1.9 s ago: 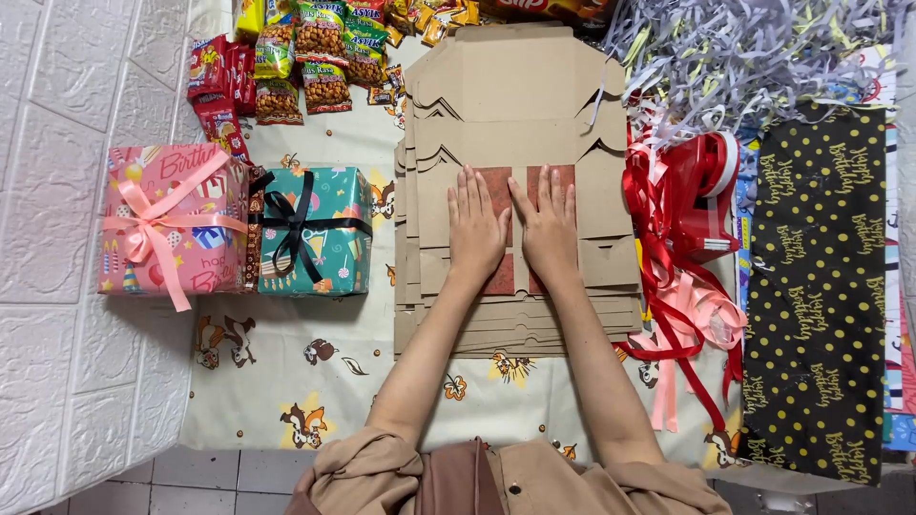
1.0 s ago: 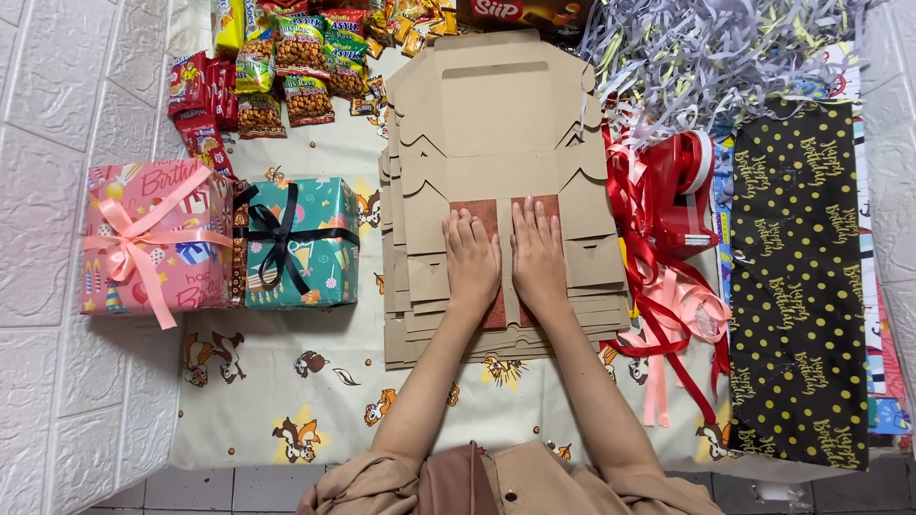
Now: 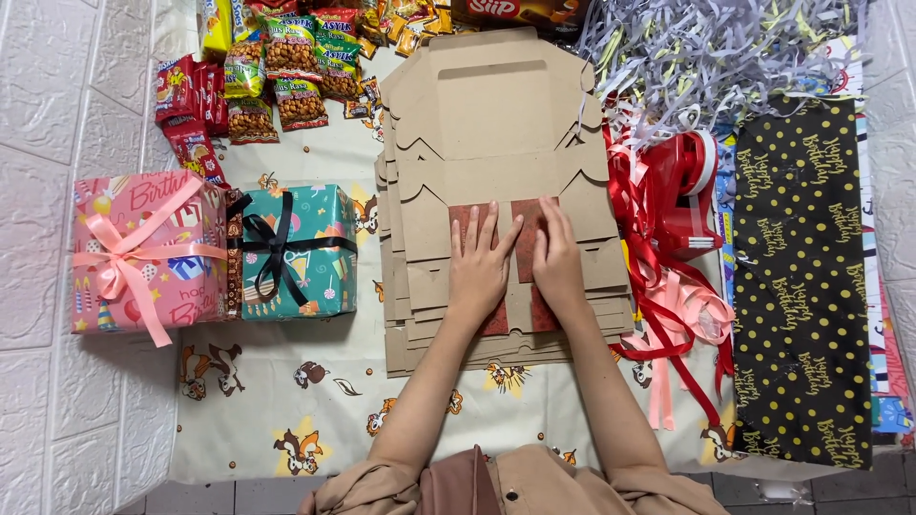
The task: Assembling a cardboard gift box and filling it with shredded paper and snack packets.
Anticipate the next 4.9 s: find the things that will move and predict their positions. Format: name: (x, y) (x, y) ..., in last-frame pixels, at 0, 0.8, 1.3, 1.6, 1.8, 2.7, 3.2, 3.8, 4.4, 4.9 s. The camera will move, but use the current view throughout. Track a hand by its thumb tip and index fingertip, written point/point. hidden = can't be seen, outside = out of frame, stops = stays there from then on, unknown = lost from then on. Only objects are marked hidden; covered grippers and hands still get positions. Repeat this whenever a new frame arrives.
brown cardboard box blank with red flaps: (499, 197) (501, 200) (501, 199) (502, 199) (501, 199) (501, 197) (501, 196) (502, 196) (496, 218) (497, 222)
left hand: (508, 250)/(521, 220) (509, 249)/(522, 219) (510, 247)/(504, 210) (512, 247)/(501, 209) (512, 247)/(502, 209) (494, 220)/(480, 210) (496, 191)/(465, 161) (497, 192)/(464, 160) (488, 212)/(464, 181) (507, 218)/(507, 187)
right hand: (541, 233)/(540, 198) (528, 198)/(550, 156) (510, 203)/(529, 171) (509, 203)/(529, 172) (509, 204)/(529, 171) (510, 204)/(529, 170) (511, 203)/(530, 169) (509, 218)/(523, 186) (504, 237)/(516, 206) (534, 194)/(528, 174)

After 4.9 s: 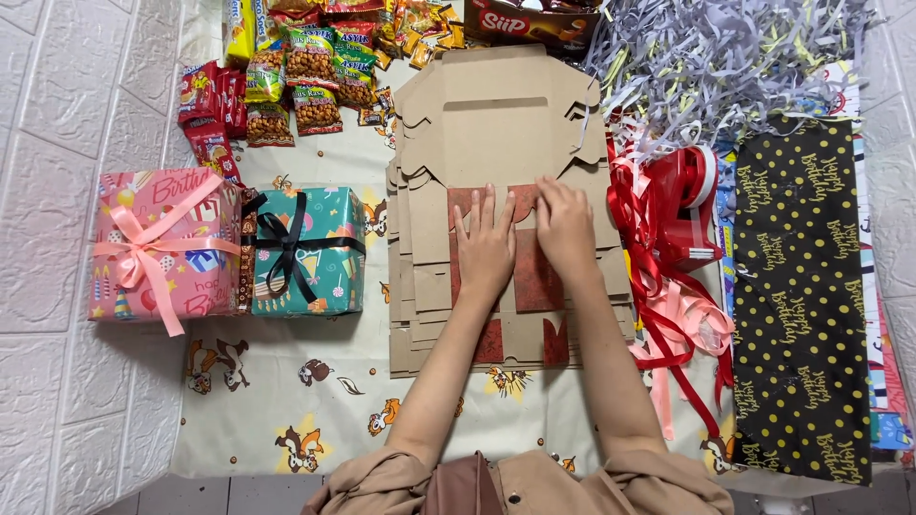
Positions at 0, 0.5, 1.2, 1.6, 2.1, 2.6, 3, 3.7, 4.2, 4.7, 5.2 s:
left hand: (512, 225)/(513, 196) (512, 225)/(514, 195) (512, 227)/(513, 198) (511, 226)/(514, 196) (512, 226)/(510, 196) (496, 225)/(485, 192) (472, 187)/(454, 174) (484, 198)/(443, 167) (479, 157)/(468, 144) (484, 148)/(464, 129) (486, 161)/(465, 146)
right hand: (539, 203)/(534, 183) (593, 178)/(604, 149) (508, 181)/(519, 152) (514, 162)/(525, 139) (510, 163)/(522, 138) (508, 188)/(515, 158) stops

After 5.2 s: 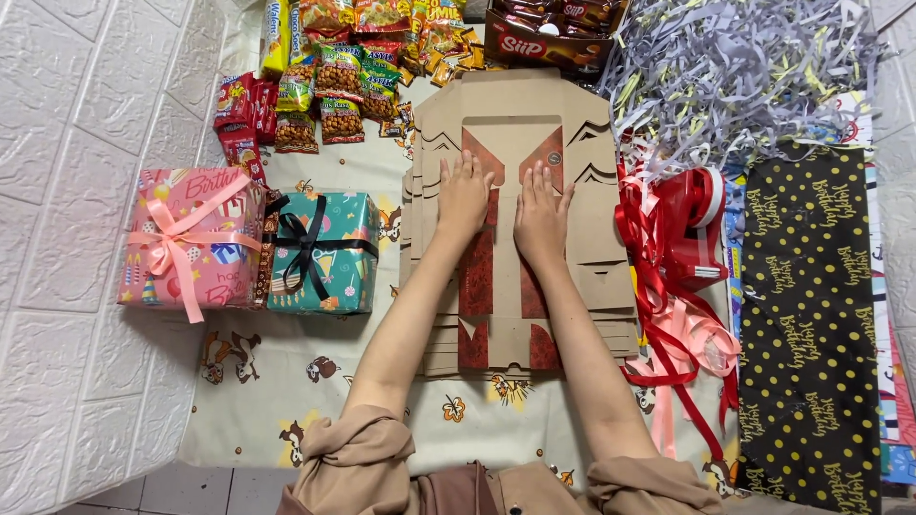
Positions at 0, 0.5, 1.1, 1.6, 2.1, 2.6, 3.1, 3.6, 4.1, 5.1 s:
left hand: (497, 174)/(477, 159) (497, 190)/(486, 157) (518, 193)/(522, 164) (517, 193)/(522, 166) (513, 192)/(520, 167) (513, 193)/(519, 167) (514, 194)/(514, 172) (514, 199)/(514, 185) (518, 190)/(523, 168) (511, 188)/(517, 165)
right hand: (519, 197)/(527, 171) (519, 199)/(537, 169) (520, 198)/(535, 169) (519, 199)/(535, 170) (531, 203)/(535, 179) (529, 205)/(531, 180) (525, 148)/(506, 105) (490, 149)/(480, 139) (542, 127)/(519, 112) (585, 191)/(578, 162)

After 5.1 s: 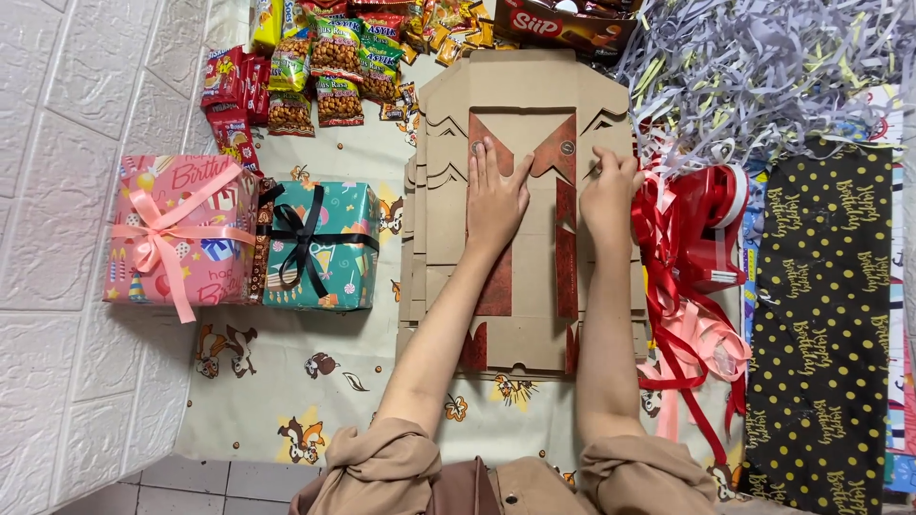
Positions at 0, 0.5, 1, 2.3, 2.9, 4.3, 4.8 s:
brown cardboard box blank with red flaps: (522, 232) (520, 230) (523, 229) (545, 212) (535, 204) (527, 207) (526, 207)
left hand: (522, 180)/(529, 155) (506, 171)/(495, 138) (477, 176)/(458, 145) (488, 162)/(464, 146) (514, 209)/(500, 176) (514, 230)/(505, 197) (514, 230)/(505, 197)
right hand: (601, 185)/(595, 153) (554, 201)/(582, 178) (560, 192)/(585, 167) (594, 174)/(606, 149) (568, 186)/(577, 161) (537, 209)/(551, 180) (532, 231)/(547, 204)

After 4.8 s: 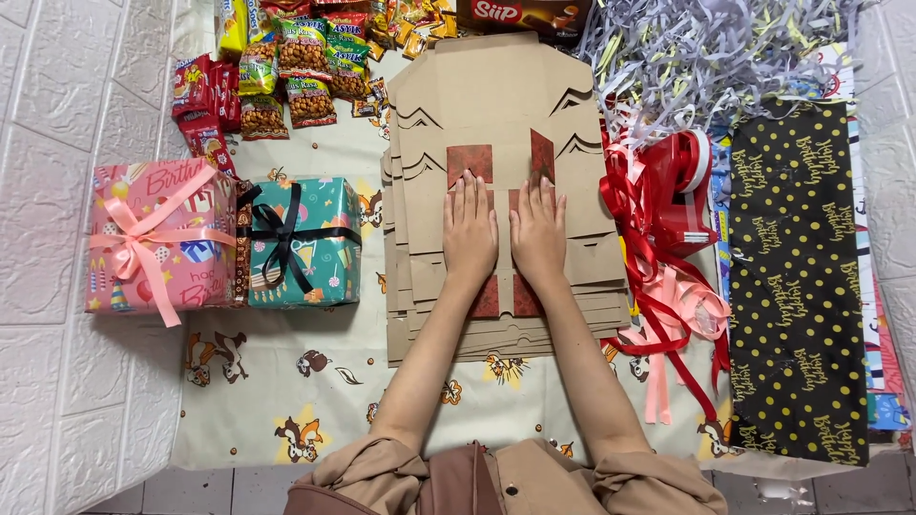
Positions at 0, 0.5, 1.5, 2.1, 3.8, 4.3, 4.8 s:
brown cardboard box blank with red flaps: (501, 187) (502, 187) (502, 188) (499, 189) (502, 162) (508, 164) (509, 168)
left hand: (492, 213)/(480, 181) (493, 213)/(482, 180) (493, 213)/(481, 179) (417, 216)/(413, 198) (451, 219)/(443, 204) stops
right hand: (510, 212)/(522, 184) (512, 212)/(522, 184) (511, 212)/(522, 184) (566, 212)/(553, 194) (360, 429)/(331, 421) unknown

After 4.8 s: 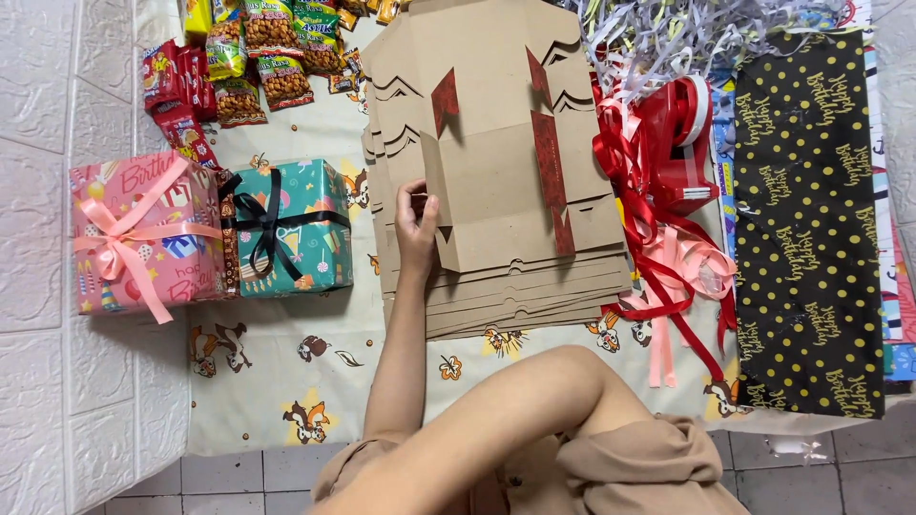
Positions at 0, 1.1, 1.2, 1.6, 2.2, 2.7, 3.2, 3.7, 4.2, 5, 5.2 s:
brown cardboard box blank with red flaps: (491, 133) (485, 130) (486, 128) (486, 128) (486, 124) (494, 117) (499, 114) (487, 146) (485, 148) (486, 140) (484, 138)
left hand: (432, 195)/(428, 180) (426, 199)/(425, 190) (429, 201)/(426, 192) (437, 203)/(435, 195) (444, 203)/(443, 181) (454, 203)/(448, 175) (434, 191)/(410, 168) (551, 147)/(553, 124) (553, 131)/(543, 122) (558, 126)/(564, 106) (548, 121)/(558, 110)

